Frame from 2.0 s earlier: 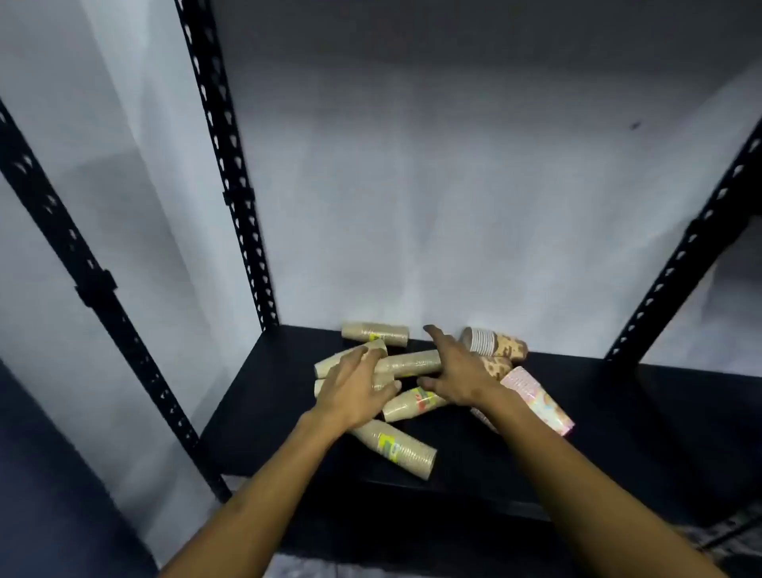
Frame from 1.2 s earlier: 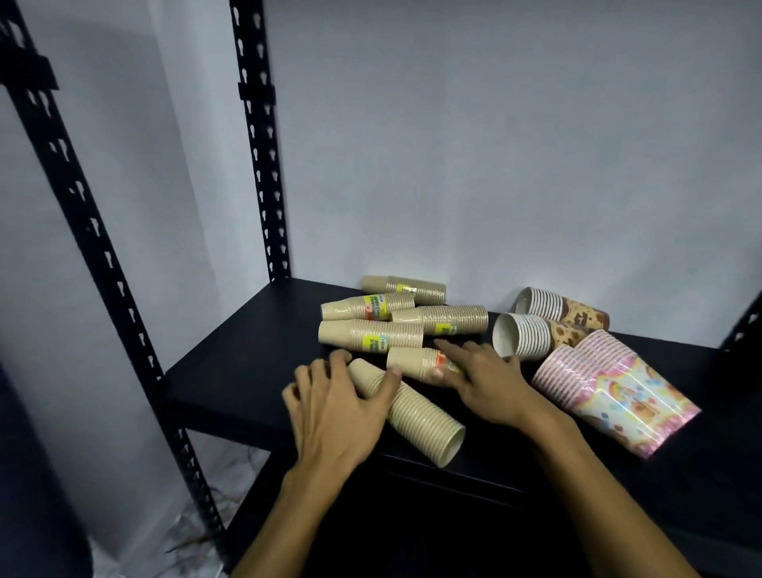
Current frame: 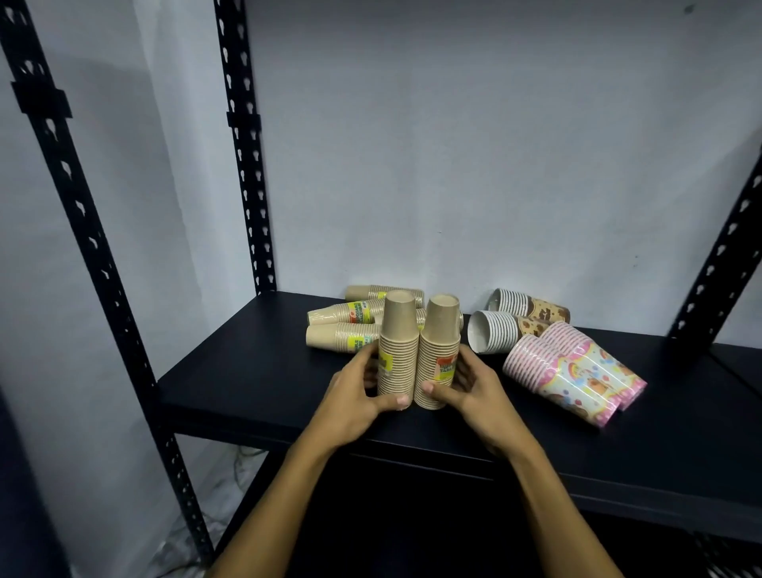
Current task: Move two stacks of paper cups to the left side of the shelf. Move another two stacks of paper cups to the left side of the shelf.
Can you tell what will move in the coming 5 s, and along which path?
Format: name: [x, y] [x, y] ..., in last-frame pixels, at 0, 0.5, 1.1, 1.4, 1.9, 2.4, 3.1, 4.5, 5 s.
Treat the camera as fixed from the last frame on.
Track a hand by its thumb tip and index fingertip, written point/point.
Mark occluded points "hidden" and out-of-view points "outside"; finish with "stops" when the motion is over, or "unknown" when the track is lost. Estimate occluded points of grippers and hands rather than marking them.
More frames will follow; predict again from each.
beige paper cup stack: [398, 349] [397, 350] [395, 349] [395, 347] [364, 350] [241, 344] [211, 325] stops
beige paper cup stack: [437, 352] [436, 352] [434, 352] [436, 351] [404, 352] [281, 341] [248, 317] stops
beige paper cup stack: [345, 338] [345, 338] [345, 338] [345, 338] [345, 338] [345, 338] [345, 338] [345, 338] [364, 340]
left hand: [413, 401]/[392, 344] [412, 398]/[387, 348] [412, 396]/[384, 348] [414, 393]/[382, 345] [385, 400]/[359, 366] [268, 389]/[239, 357] [231, 363]/[199, 347] [338, 338]/[302, 316] [339, 321]/[330, 310]
right hand: [424, 389]/[430, 350] [420, 392]/[430, 354] [417, 395]/[429, 356] [422, 397]/[430, 357] [390, 400]/[397, 360] [274, 384]/[287, 347] [242, 356]/[256, 333] [381, 379]/[398, 349] [387, 358]/[384, 327]

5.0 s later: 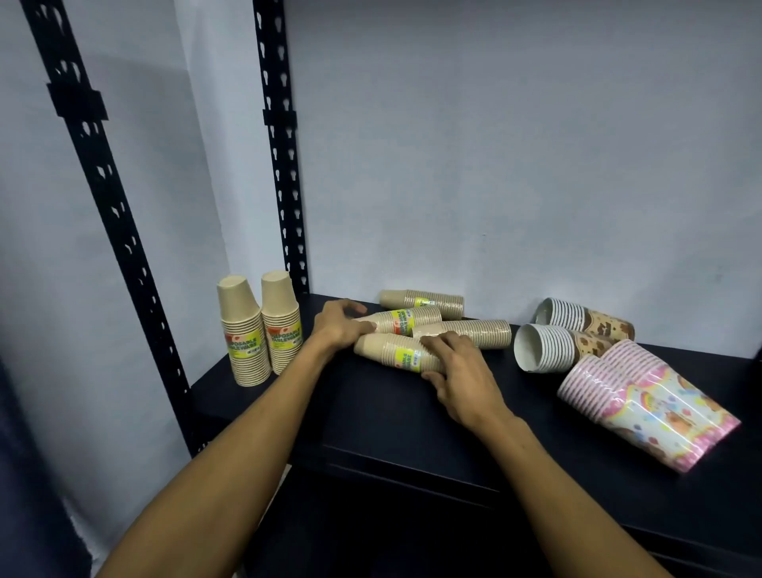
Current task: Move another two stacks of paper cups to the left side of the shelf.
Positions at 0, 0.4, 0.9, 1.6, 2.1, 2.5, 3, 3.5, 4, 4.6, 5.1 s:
beige paper cup stack: [399, 322] [387, 310] [405, 347] [418, 351] [419, 351] [419, 352] [403, 358] [266, 363] [250, 354] stops
beige paper cup stack: [401, 353] [444, 344] [473, 356] [463, 358] [463, 359] [463, 358] [444, 361] [312, 356] [291, 346] stops
left hand: [374, 330]/[365, 317] [384, 305]/[372, 274] [415, 332]/[405, 289] [428, 388]/[408, 338] [432, 391]/[412, 348] [435, 394]/[412, 349] [418, 403]/[396, 357] [292, 404]/[259, 366] [272, 390]/[240, 371] [265, 389]/[236, 363] [276, 399]/[227, 373]
right hand: [425, 373]/[423, 339] [459, 375]/[469, 347] [453, 394]/[473, 373] [449, 398]/[460, 358] [441, 401]/[460, 360] [441, 401]/[460, 356] [427, 403]/[439, 360] [302, 400]/[323, 358] [284, 388]/[304, 359] [286, 386]/[303, 349] [292, 397]/[316, 358]

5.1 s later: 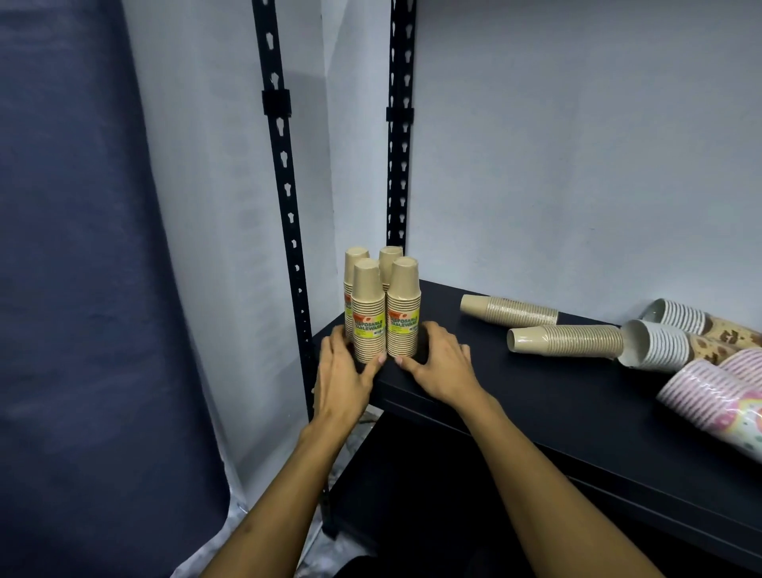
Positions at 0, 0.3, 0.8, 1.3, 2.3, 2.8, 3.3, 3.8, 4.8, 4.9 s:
beige paper cup stack: [404, 309] [427, 296] stops
beige paper cup stack: [508, 311] [508, 311] [508, 311] [529, 295] [562, 296] [552, 302] [541, 308] [538, 309] [534, 313] [529, 317]
beige paper cup stack: [566, 341] [566, 341] [566, 341] [556, 326] [585, 306] [582, 309] [575, 314] [573, 316] [573, 320] [568, 323]
left hand: [385, 354]/[346, 327] [409, 375]/[386, 360] [502, 324]/[476, 311] [519, 293]/[467, 290] [556, 307]/[542, 266] [541, 318]/[523, 291] [536, 333]/[518, 301] [539, 337]/[523, 297] [540, 346]/[519, 306] [535, 349]/[514, 308]
right hand: [397, 354]/[417, 327] [443, 370]/[451, 359] [556, 364]/[580, 319] [554, 345]/[560, 311] [575, 316]/[579, 303] [559, 331]/[580, 306] [556, 340]/[572, 313] [553, 343]/[566, 311] [552, 350]/[560, 321] [547, 355]/[557, 327]

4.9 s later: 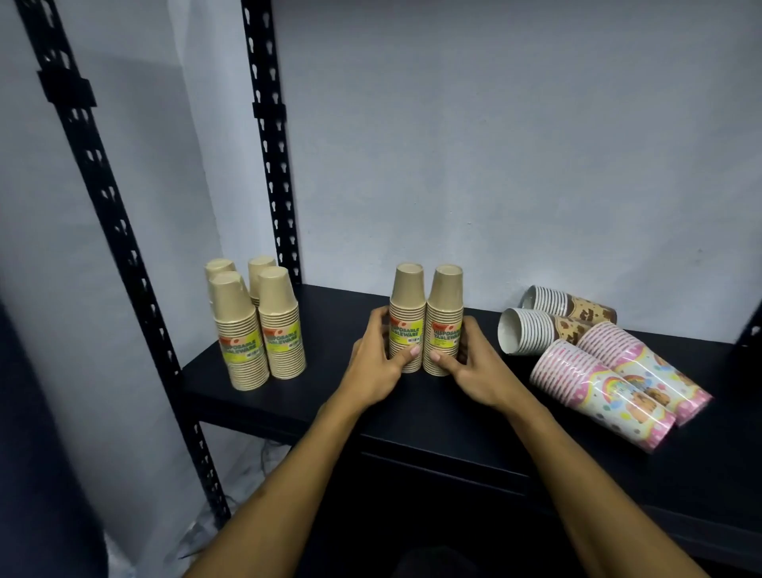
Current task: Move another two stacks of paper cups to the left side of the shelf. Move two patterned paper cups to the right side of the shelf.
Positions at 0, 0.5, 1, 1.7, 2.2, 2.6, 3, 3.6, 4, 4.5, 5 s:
beige paper cup stack: [407, 318] [317, 349] [258, 349] stops
beige paper cup stack: [444, 321] [360, 344] [302, 341] stops
brown patterned cup stack: [541, 331] [541, 331] [541, 331] [541, 331] [541, 331] [541, 331] [541, 331] [541, 331] [549, 332] [513, 332] [527, 358]
pink patterned cup stack: [602, 394] [602, 394] [602, 394] [602, 394] [602, 394] [602, 394] [602, 394] [602, 394] [602, 394] [609, 392] [620, 388]
left hand: [421, 350]/[399, 309] [337, 379]/[301, 336] [280, 383]/[231, 359] [284, 402]/[219, 388] [471, 418]/[446, 396] [598, 433]/[582, 362] [596, 419]/[596, 353] [610, 405]/[599, 339] [572, 324]/[551, 301] [523, 342]/[497, 319] [526, 395]/[504, 336]
right hand: [429, 355]/[440, 324] [349, 379]/[357, 343] [290, 379]/[304, 331] [319, 392]/[344, 368] [491, 441]/[492, 423] [678, 456]/[692, 464] [677, 406]/[724, 376] [673, 413]/[703, 387] [637, 423]/[666, 383] [634, 431]/[663, 395] [635, 378]/[660, 342]

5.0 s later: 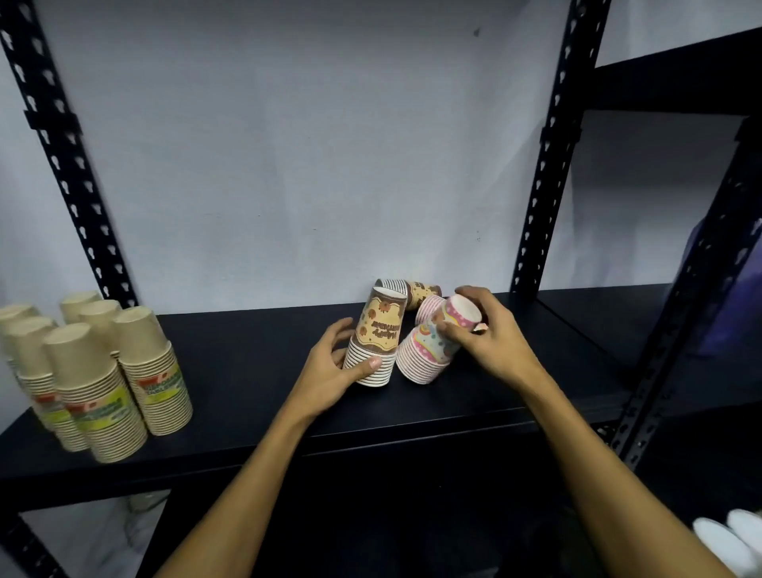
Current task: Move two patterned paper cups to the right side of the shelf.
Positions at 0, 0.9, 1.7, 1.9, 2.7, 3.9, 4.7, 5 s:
brown patterned cup stack: [376, 335] [376, 340] [402, 351] [463, 354] [534, 322] [527, 305] stops
pink patterned cup stack: [437, 340] [426, 340] [455, 354] [520, 359] [581, 326] [572, 316] stops
pink patterned cup stack: [430, 310] [430, 310] [430, 310] [430, 310] [430, 310] [430, 310] [430, 310] [453, 306]
left hand: [380, 364]/[357, 322] [381, 365]/[365, 330] [410, 379]/[391, 346] [473, 384]/[453, 349] [541, 341]/[521, 317] [529, 362]/[502, 321] [446, 311]/[437, 301] [424, 287]/[409, 277]
right hand: [444, 329]/[454, 301] [409, 369]/[432, 326] [440, 386]/[462, 343] [504, 393]/[529, 357] [566, 349]/[590, 327] [558, 364]/[584, 354] [481, 344]/[496, 361] [457, 310]/[479, 339]

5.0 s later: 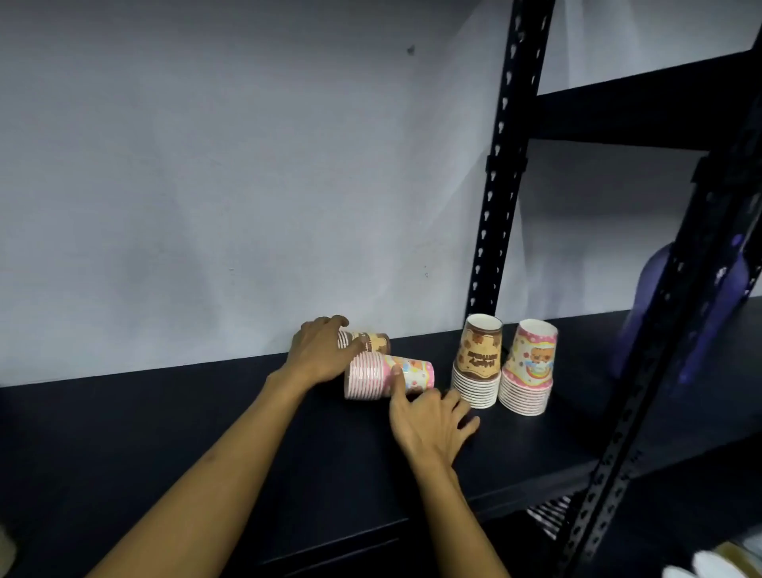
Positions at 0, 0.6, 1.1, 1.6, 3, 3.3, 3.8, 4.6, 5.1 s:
brown patterned cup stack: [357, 343] [334, 349] [292, 376] [282, 388] [285, 386] [298, 399] [415, 419] [487, 397] [484, 391]
pink patterned cup stack: [389, 377] [356, 361] [328, 376] [325, 401] [326, 404] [345, 427] [503, 484] [584, 438] [580, 432]
left hand: [362, 339]/[346, 324] [337, 360]/[314, 342] [305, 419]/[275, 371] [311, 421]/[277, 376] [300, 431]/[274, 380] [318, 450]/[285, 397] [436, 476]/[403, 413] [523, 445]/[464, 396] [502, 435]/[463, 391]
right hand: [400, 370]/[429, 396] [371, 347]/[408, 342] [348, 390]/[356, 349] [332, 423]/[360, 371] [328, 422]/[347, 375] [345, 435]/[364, 386] [468, 470]/[483, 415] [531, 445]/[560, 404] [534, 426]/[558, 398]

